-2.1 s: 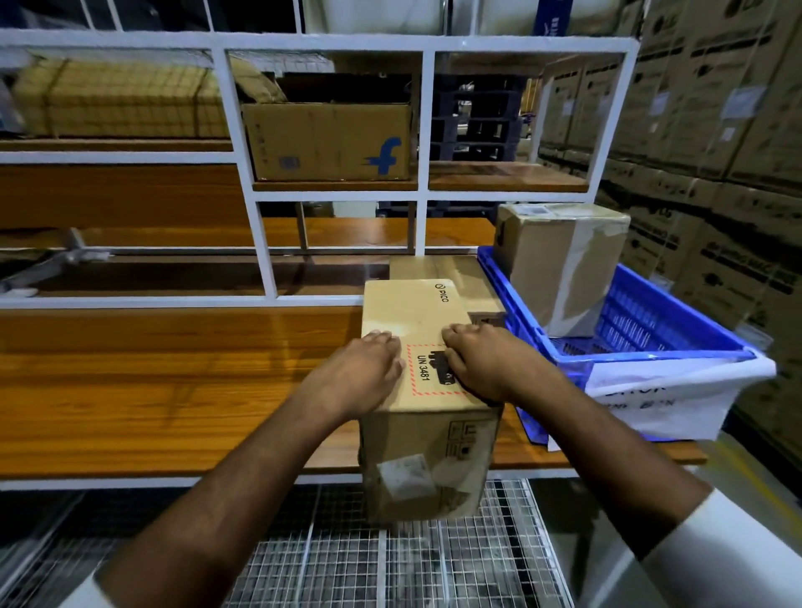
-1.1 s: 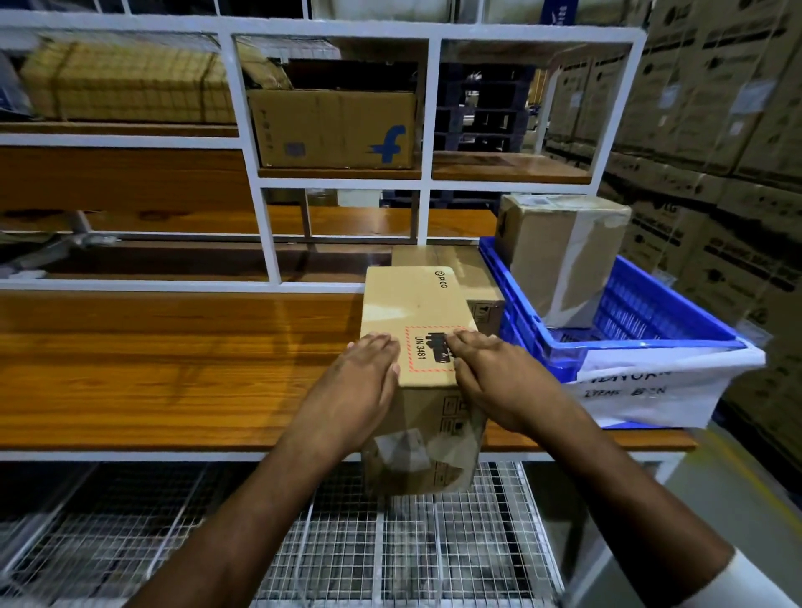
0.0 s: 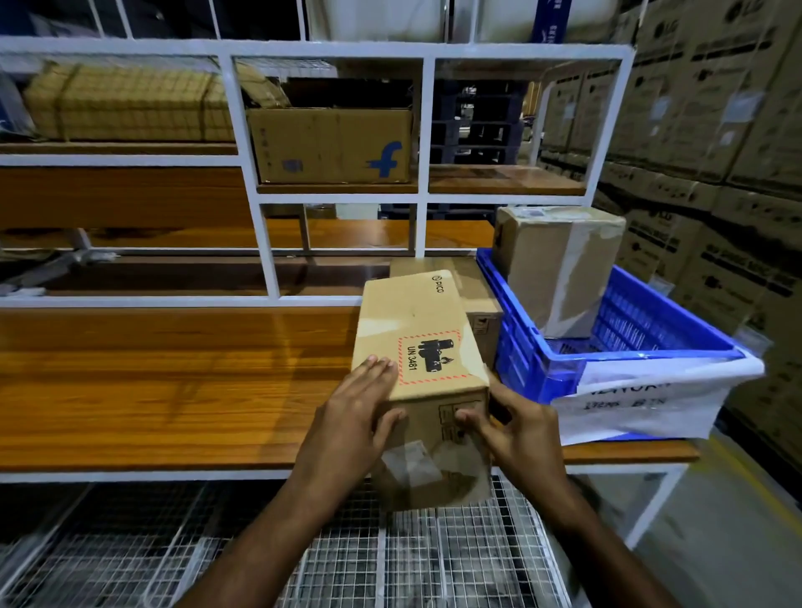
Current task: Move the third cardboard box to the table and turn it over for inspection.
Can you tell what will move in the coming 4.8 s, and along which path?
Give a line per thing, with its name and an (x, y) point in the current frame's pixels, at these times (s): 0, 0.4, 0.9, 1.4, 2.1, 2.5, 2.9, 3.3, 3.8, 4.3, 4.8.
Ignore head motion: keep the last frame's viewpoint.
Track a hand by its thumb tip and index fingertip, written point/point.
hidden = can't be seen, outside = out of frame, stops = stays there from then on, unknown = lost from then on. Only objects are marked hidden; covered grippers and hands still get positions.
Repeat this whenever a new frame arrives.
PICO cardboard box with battery label: (424, 386) (455, 387) (441, 403) (442, 408) stops
left hand: (403, 405)/(394, 346) (379, 453)/(383, 367) (394, 391)/(378, 365) (437, 341)/(436, 312) (419, 343)/(417, 324) (432, 363)/(433, 340) (418, 369)/(416, 349) (440, 391)/(445, 370) (419, 401)/(418, 374) (415, 415)/(416, 386) (393, 412)/(392, 381)
right hand: (458, 413)/(476, 365) (406, 414)/(398, 385) (433, 384)/(441, 365) (435, 331)/(436, 320) (454, 342)/(454, 326) (445, 359)/(442, 340) (463, 368)/(461, 348) (449, 386)/(443, 367) (473, 397)/(469, 376) (476, 416)/(465, 391) (496, 427)/(514, 416)

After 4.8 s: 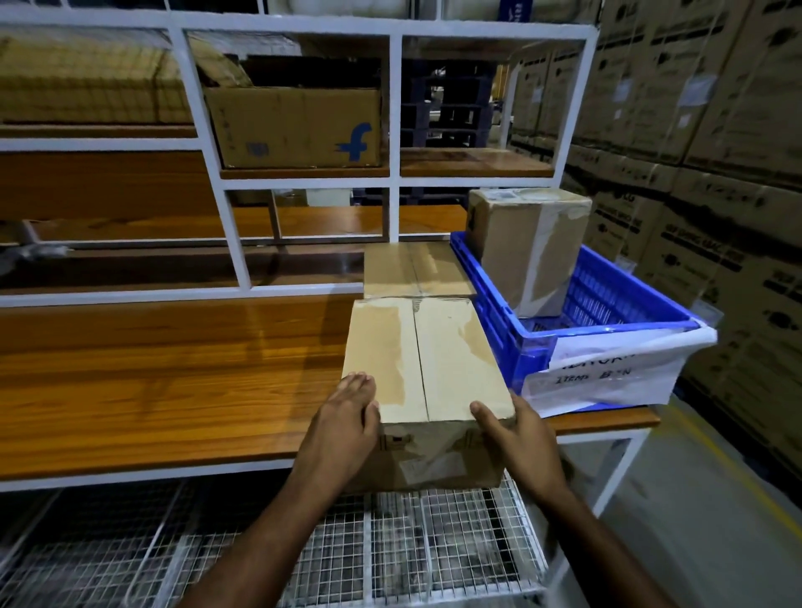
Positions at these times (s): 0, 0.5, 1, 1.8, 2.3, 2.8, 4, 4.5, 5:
PICO cardboard box with battery label: (426, 391) (409, 359) (414, 367) (421, 377) stops
left hand: (372, 396)/(370, 366) (396, 365)/(379, 341) (366, 335)/(384, 334) (400, 281)/(401, 269) (394, 281)/(391, 266) (404, 299)/(404, 280) (397, 330)/(399, 312) (410, 352)/(415, 327) (386, 374)/(394, 345)
right hand: (474, 404)/(491, 394) (403, 373)/(426, 310) (351, 380)/(354, 352) (398, 282)/(401, 269) (415, 280)/(416, 267) (412, 296)/(406, 288) (427, 322)/(426, 314) (421, 348)/(413, 327) (451, 371)/(440, 343)

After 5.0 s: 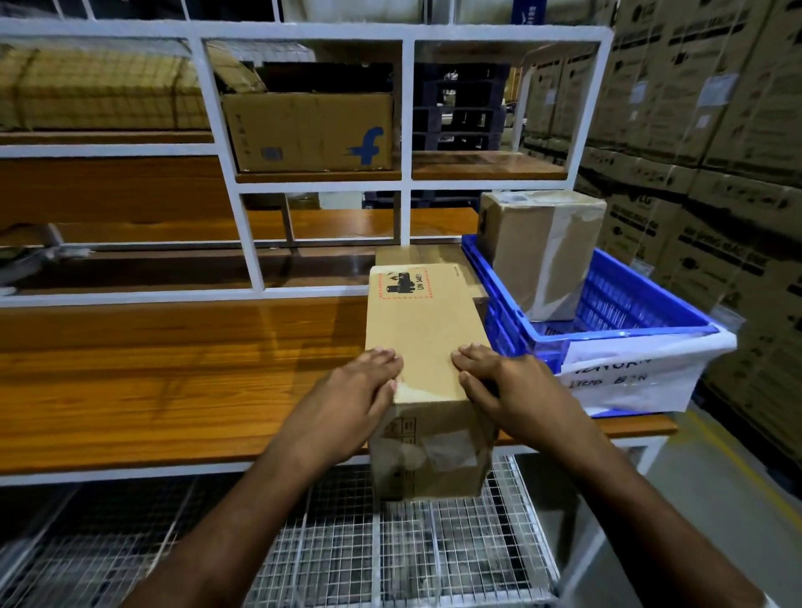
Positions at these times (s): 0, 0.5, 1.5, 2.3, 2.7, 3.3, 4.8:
PICO cardboard box with battery label: (427, 379) (427, 374) (447, 357) (446, 339) (449, 339) (449, 337) (452, 346)
left hand: (396, 376)/(404, 347) (390, 309)/(382, 288) (412, 312)/(377, 233) (417, 257)/(418, 247) (433, 244)/(434, 237) (425, 245)/(421, 240) (426, 284)/(429, 268)
right hand: (462, 374)/(450, 346) (441, 312)/(464, 283) (466, 331)/(493, 213) (458, 262)/(463, 266) (429, 243)/(429, 225) (447, 249)/(449, 234) (479, 291)/(474, 292)

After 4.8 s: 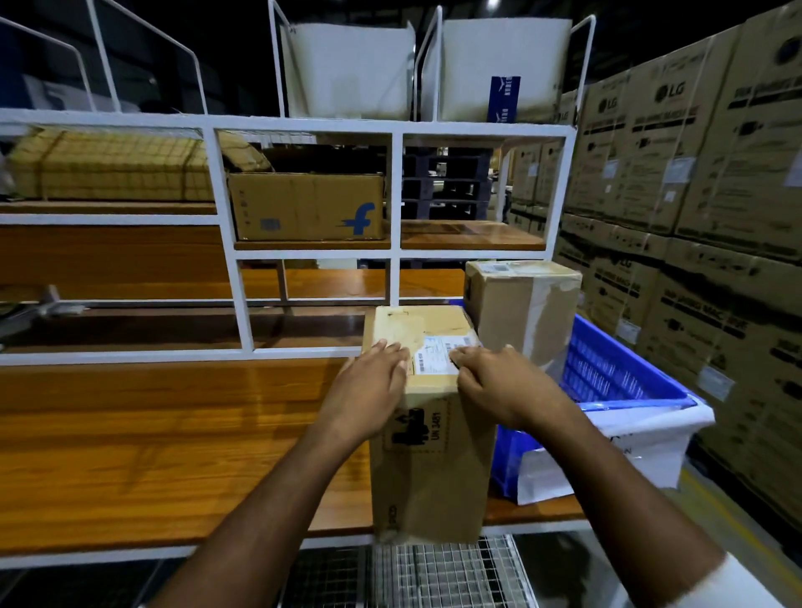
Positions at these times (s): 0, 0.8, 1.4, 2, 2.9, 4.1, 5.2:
PICO cardboard box with battery label: (431, 421) (394, 427) (385, 413) (361, 410) (348, 419) (405, 409) (405, 409)
left hand: (406, 359)/(409, 341) (341, 337)/(342, 335) (465, 369)/(486, 337) (331, 390)/(308, 349) (429, 393)/(449, 365) (400, 319)/(403, 309) (398, 336)/(399, 327)
right hand: (457, 366)/(453, 365) (410, 386)/(439, 374) (481, 403)/(492, 374) (434, 417)/(434, 369) (439, 442)/(453, 384) (399, 322)/(393, 315) (415, 338)/(411, 323)

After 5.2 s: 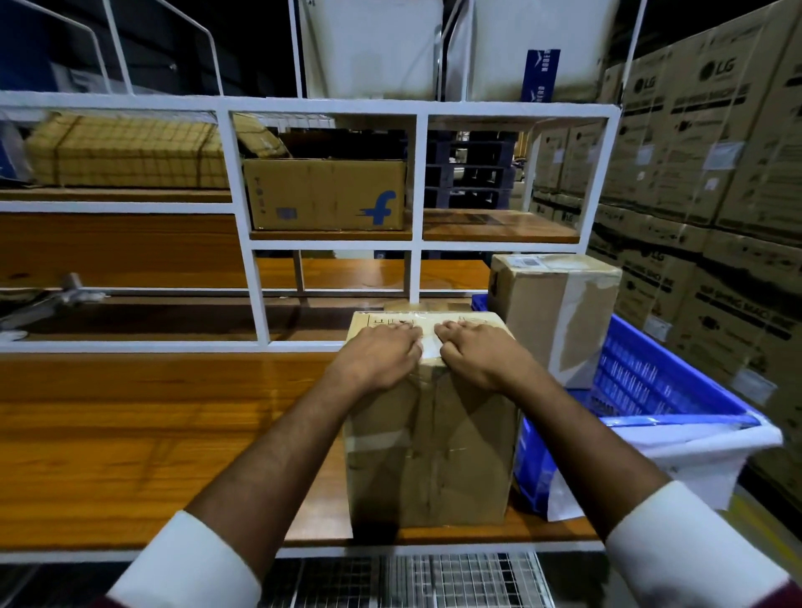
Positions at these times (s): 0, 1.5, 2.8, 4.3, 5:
PICO cardboard box with battery label: (430, 420) (431, 428) (439, 449) (447, 347) (441, 304)
left hand: (423, 340)/(423, 329) (431, 378)/(428, 348) (371, 471)/(346, 362) (404, 372)/(391, 315) (409, 315)/(399, 274)
right hand: (442, 342)/(436, 324) (450, 376)/(445, 346) (490, 478)/(512, 357) (504, 378)/(502, 317) (484, 315)/(485, 279)

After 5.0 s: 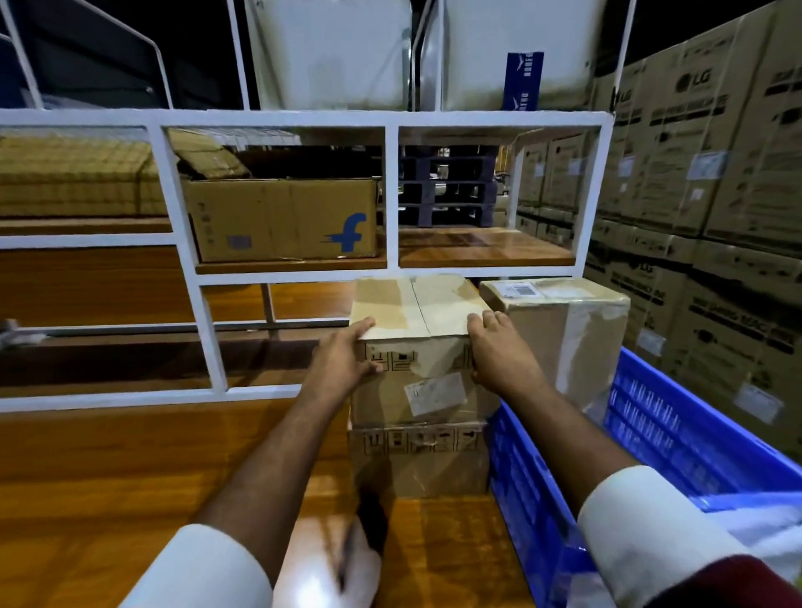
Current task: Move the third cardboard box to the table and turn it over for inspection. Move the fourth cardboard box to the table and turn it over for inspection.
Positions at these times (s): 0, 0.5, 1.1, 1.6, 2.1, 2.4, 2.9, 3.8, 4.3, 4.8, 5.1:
cardboard box with torn tape marks: hidden hidden outside outside outside outside outside outside outside (418, 590) (420, 593)
left hand: (381, 366)/(368, 314) (372, 369)/(368, 317) outside outside outside outside outside outside (318, 534)/(321, 516) (397, 470)/(394, 431) (399, 468)/(395, 432)
right hand: (473, 361)/(472, 316) (476, 371)/(474, 322) outside outside outside outside outside outside (514, 529)/(502, 522) (402, 474)/(405, 438) (403, 471)/(406, 438)

